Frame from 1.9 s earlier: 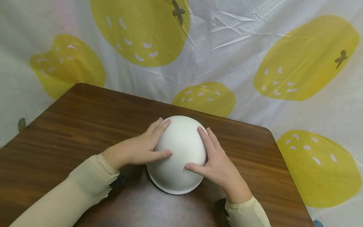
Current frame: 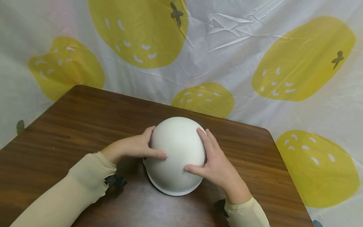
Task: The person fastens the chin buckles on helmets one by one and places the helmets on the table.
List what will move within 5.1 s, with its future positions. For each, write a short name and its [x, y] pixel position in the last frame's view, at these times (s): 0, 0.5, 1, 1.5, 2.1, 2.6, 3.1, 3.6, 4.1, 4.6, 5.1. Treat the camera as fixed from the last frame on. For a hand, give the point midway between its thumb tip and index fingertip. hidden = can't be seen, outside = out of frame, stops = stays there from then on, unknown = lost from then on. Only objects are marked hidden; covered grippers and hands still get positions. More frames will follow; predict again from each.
white helmet: [176, 156] [176, 156] [175, 156] [176, 155] [175, 154] [175, 153] [176, 151] [177, 151] [177, 149] stops
left hand: [164, 137] [163, 137] [163, 137] [164, 137] [164, 136] [164, 135] [165, 135] [165, 134] [166, 132] stops

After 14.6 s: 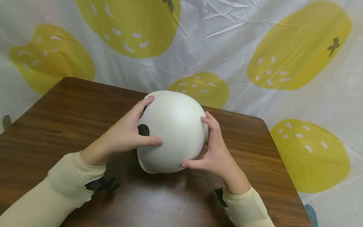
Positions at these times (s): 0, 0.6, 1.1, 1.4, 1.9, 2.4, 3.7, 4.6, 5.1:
left hand: [161, 117] [156, 115] [161, 122] [164, 124] [167, 124] [167, 124] [169, 127] stops

